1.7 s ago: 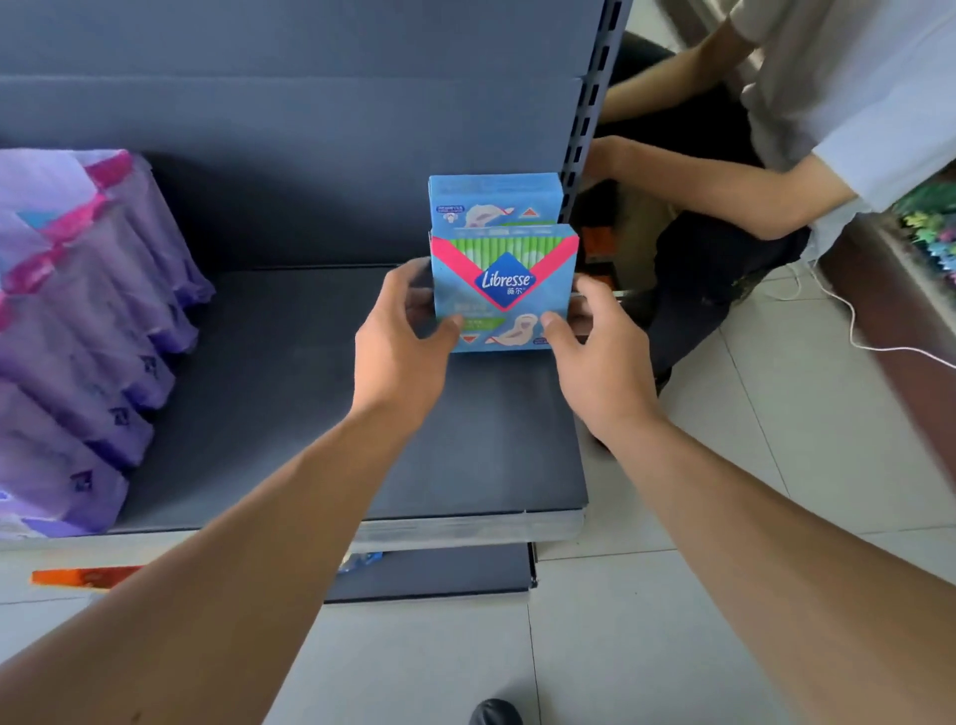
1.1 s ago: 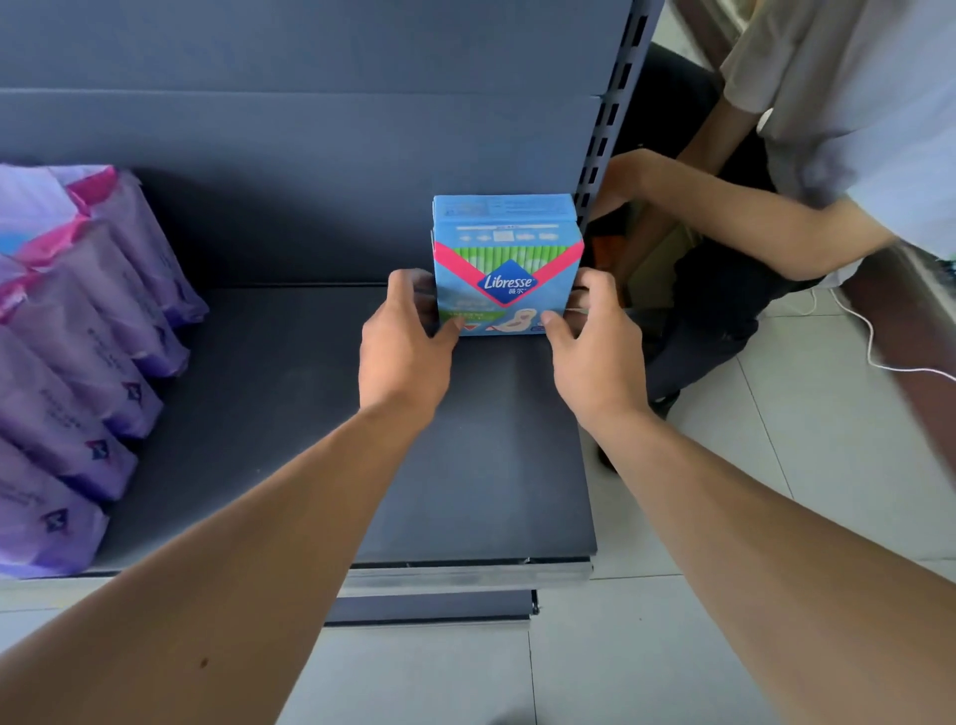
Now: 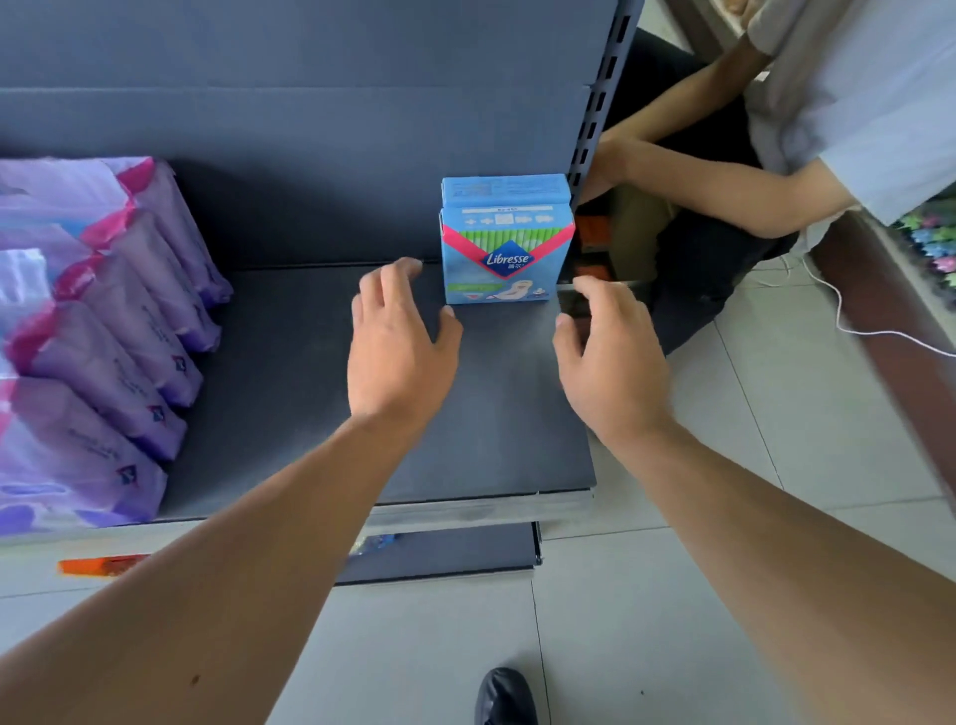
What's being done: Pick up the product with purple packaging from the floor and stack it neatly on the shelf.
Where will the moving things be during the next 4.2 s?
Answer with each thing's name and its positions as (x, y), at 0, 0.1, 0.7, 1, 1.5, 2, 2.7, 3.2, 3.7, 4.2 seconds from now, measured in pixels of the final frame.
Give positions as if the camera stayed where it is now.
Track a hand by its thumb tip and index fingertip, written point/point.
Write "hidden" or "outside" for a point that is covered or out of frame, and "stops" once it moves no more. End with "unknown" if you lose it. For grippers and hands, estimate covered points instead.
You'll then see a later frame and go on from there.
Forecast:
blue Libresse pad pack: hidden hidden hidden outside outside outside outside outside (513, 383) (513, 283)
left hand: (444, 308)/(417, 266) (470, 346)/(455, 295) outside outside outside outside outside (701, 713)/(678, 627) (467, 383)/(440, 331) (472, 303)/(443, 259)
right hand: (561, 314)/(575, 281) (572, 368)/(582, 327) outside outside outside outside outside outside (567, 366)/(592, 329) (547, 292)/(569, 261)

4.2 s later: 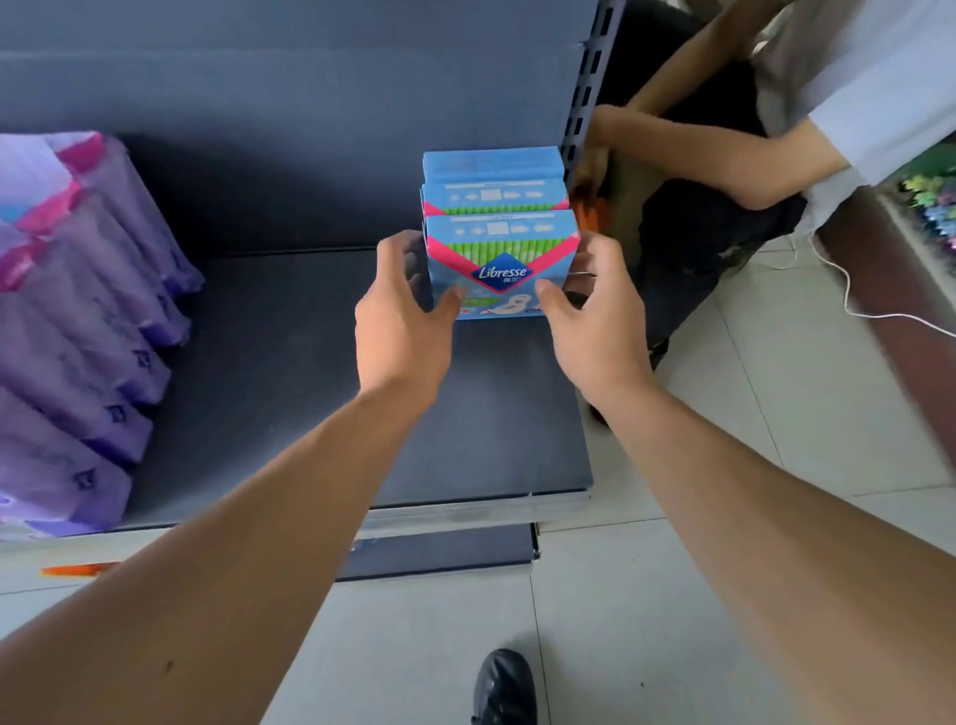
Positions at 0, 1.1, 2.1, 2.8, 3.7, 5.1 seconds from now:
blue Libresse pad pack: (502, 266) (503, 265) (492, 243) stops
left hand: (459, 289)/(426, 240) (452, 298)/(423, 252) outside outside outside outside
right hand: (541, 276)/(565, 242) (517, 294)/(538, 271) outside outside outside outside

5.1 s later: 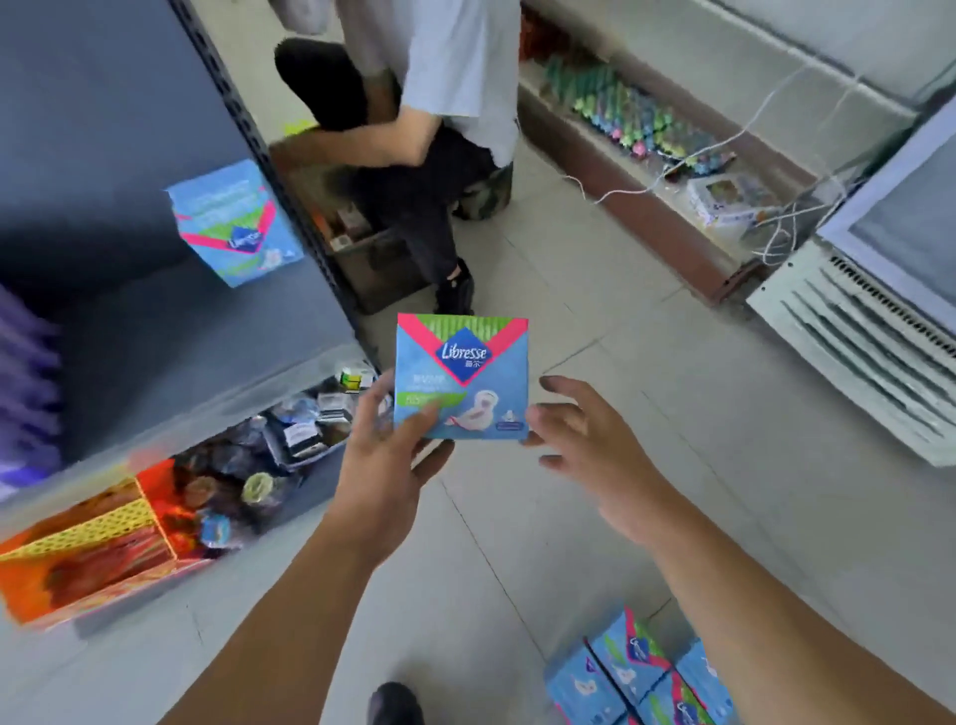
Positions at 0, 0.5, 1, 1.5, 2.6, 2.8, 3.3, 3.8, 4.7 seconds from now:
blue Libresse pad pack: (462, 377) (279, 313) (256, 255) stops
left hand: (435, 408)/(420, 379) (242, 333)/(226, 309) (229, 283)/(200, 257) (236, 282)/(200, 252) (244, 286)/(225, 271) (240, 287)/(226, 274) (231, 290)/(201, 277) (387, 396)/(392, 376) (776, 652)/(767, 621)
right hand: (529, 405)/(536, 382) (332, 315)/(340, 297) (292, 256)/(300, 242) (288, 258)/(294, 234) (287, 255)/(292, 240) (288, 256)/(295, 244) (307, 260)/(311, 229) (485, 401)/(487, 367) (832, 723)/(850, 711)

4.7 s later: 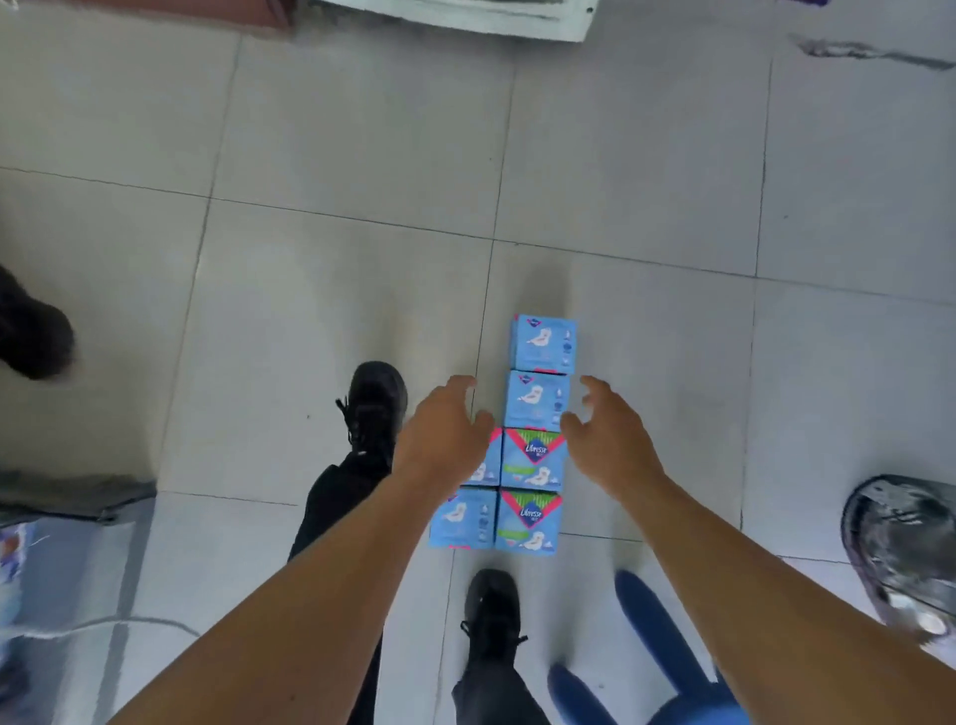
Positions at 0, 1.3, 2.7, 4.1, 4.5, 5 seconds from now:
blue Libresse pad pack: (544, 344) (537, 252) outside outside stops
left hand: (484, 409)/(472, 379) (534, 284)/(523, 254) outside outside outside (433, 517)/(429, 493)
right hand: (565, 414)/(580, 379) (515, 238)/(523, 247) outside outside outside (533, 512)/(546, 460)

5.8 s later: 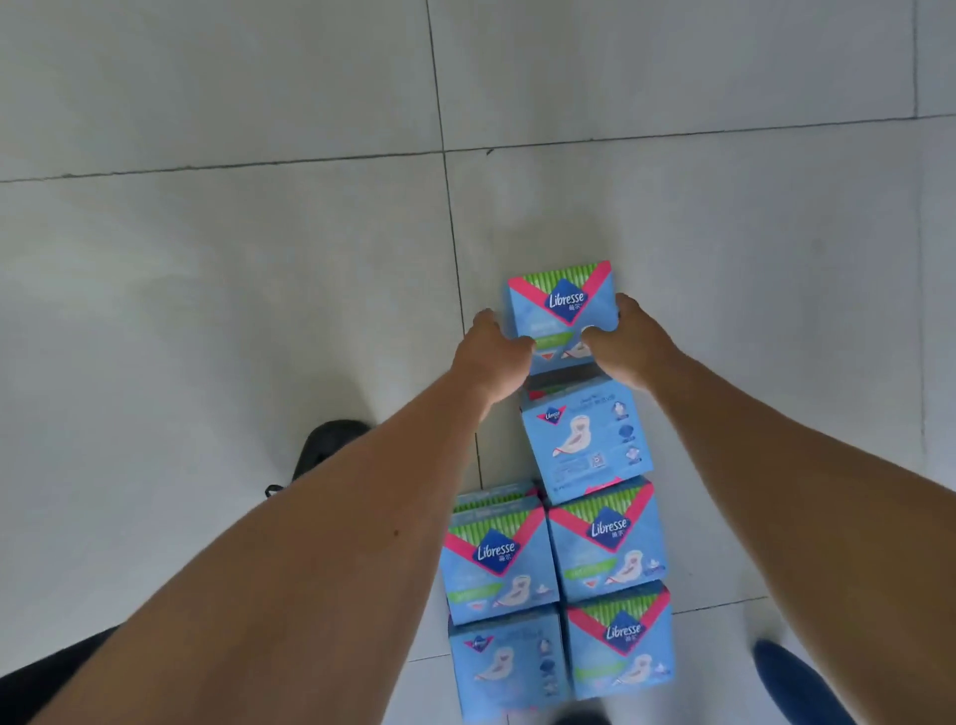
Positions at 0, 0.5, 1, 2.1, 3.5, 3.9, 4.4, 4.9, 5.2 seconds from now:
blue Libresse pad pack: (563, 315) (488, 249) hidden hidden hidden hidden hidden hidden hidden
blue Libresse pad pack: (586, 438) (586, 438) (586, 438) (586, 438) (586, 438) (586, 438) (586, 438) (585, 438) (613, 435)
left hand: (525, 338)/(502, 320) (379, 306)/(327, 246) unknown
right hand: (581, 330)/(591, 323) (582, 244)/(599, 173) unknown

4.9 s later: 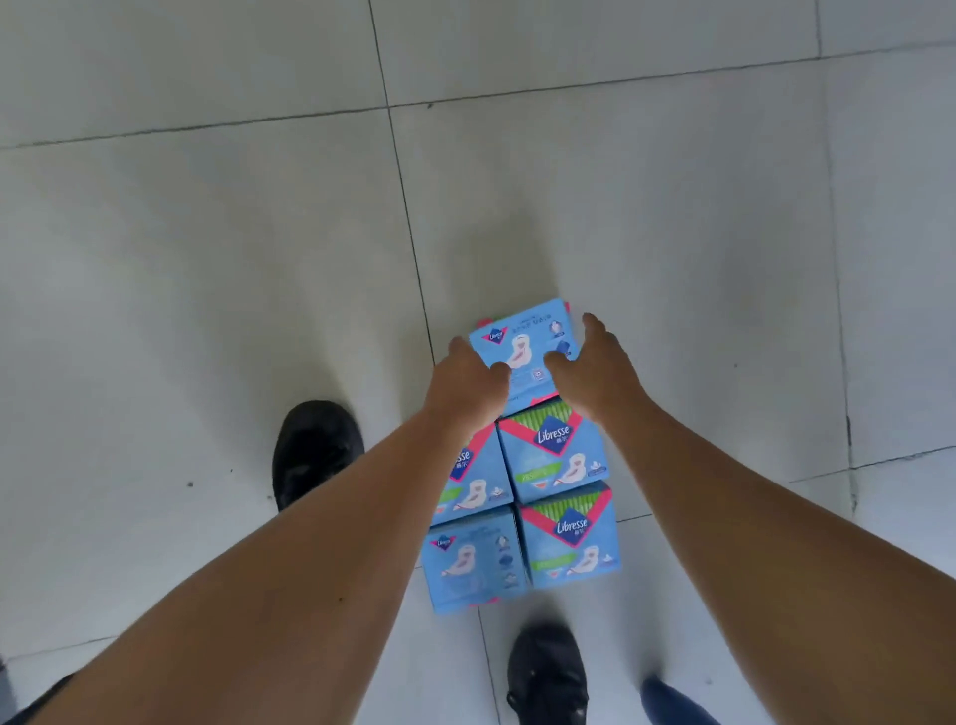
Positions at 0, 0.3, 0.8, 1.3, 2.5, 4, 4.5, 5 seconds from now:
blue Libresse pad pack: (526, 353) (539, 336) hidden hidden hidden hidden hidden hidden
left hand: (493, 364)/(473, 353) (504, 351)/(498, 336) unknown
right hand: (554, 354)/(582, 322) (567, 340)/(570, 328) unknown

